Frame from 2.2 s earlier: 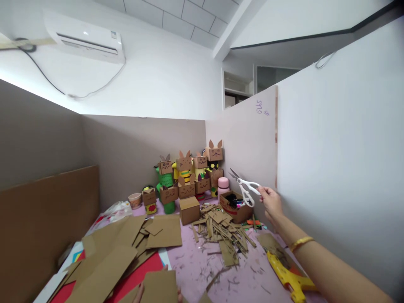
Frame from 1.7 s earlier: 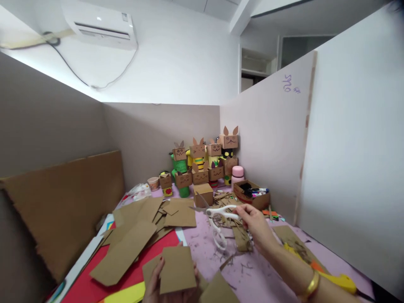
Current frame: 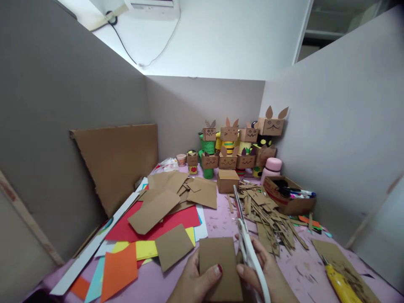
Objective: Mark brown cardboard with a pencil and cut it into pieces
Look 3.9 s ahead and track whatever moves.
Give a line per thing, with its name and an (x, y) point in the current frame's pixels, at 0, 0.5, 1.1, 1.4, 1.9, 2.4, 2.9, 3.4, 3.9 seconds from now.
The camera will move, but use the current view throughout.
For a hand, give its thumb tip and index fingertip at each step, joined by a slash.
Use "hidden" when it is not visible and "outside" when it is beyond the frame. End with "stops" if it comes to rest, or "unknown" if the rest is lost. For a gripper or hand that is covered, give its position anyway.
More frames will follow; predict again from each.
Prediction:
white-handled scissors: (244, 231) (253, 229) (243, 236) (249, 233) (252, 228) (283, 219) (273, 221) (265, 224) (262, 221)
brown cardboard squares: (220, 268) (219, 266) (232, 273) (244, 264) (240, 269) (265, 227) (263, 235) (258, 243) (251, 253)
brown cardboard piece: outside outside outside outside outside outside (229, 283) (224, 289) (224, 276)
left hand: (224, 268)/(225, 246) (229, 274)/(234, 263) (225, 290)/(227, 253) (250, 281)/(236, 230) outside/(228, 253) (236, 264)/(232, 251) (229, 243)/(234, 267) (228, 245)/(231, 279) (220, 245)/(220, 254)
right hand: (237, 266)/(236, 238) (241, 256)/(242, 233) (243, 268)/(231, 242) (249, 261)/(236, 233) (246, 251)/(243, 241) (271, 234)/(273, 222) (271, 239)/(273, 233) (268, 248)/(264, 236) (259, 243)/(255, 226)

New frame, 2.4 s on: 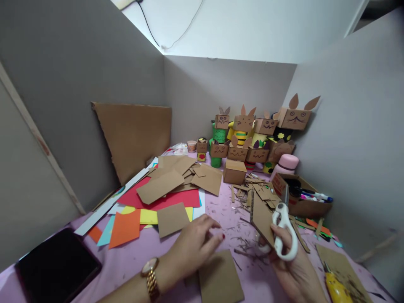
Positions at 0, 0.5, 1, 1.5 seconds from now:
white-handled scissors: (283, 215) (271, 214) (262, 215) (260, 213)
brown cardboard squares: (262, 219) (258, 226) (251, 232) (242, 239)
brown cardboard piece: (220, 278) (211, 257) (207, 260) (210, 251)
left hand: (225, 245)/(223, 234) (221, 225)/(223, 247) (220, 227)/(217, 257) (213, 226)/(211, 234)
right hand: (267, 225)/(272, 216) (264, 230)/(269, 225) (260, 238)/(259, 227) (252, 231)/(252, 217)

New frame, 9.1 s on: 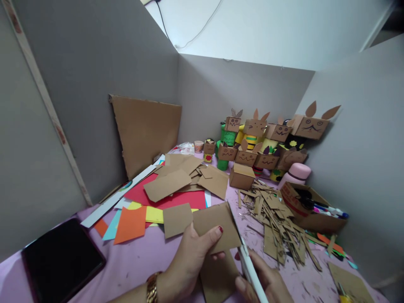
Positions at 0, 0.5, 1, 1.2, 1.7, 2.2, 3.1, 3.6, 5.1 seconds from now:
white-handled scissors: hidden hidden (245, 251) (242, 253) (240, 249) (240, 251) (241, 254) (240, 253) (237, 255)
brown cardboard squares: (216, 229) (220, 233) (219, 234) (216, 236) (216, 242) (219, 254) (219, 256) (219, 256) (221, 270)
left hand: (225, 226)/(221, 224) (229, 231)/(225, 227) (226, 230)/(223, 232) (214, 218)/(214, 223) (221, 224)/(217, 223) (224, 238)/(221, 238) (227, 240)/(225, 238) (223, 238)/(221, 236) (225, 240)/(223, 244)

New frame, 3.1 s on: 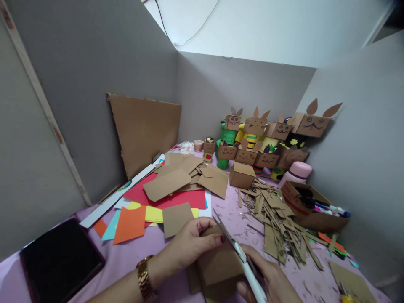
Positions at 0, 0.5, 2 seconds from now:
brown cardboard squares: (219, 257) (218, 256) (220, 270)

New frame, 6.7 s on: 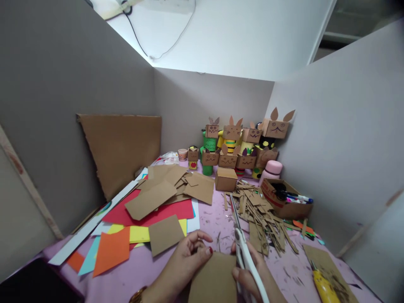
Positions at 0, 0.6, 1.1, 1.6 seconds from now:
brown cardboard squares: (214, 279) (207, 250) (205, 241) (212, 249)
left hand: (214, 248)/(210, 244) (211, 244)/(210, 235) (205, 251)/(205, 250) (197, 236)/(195, 215)

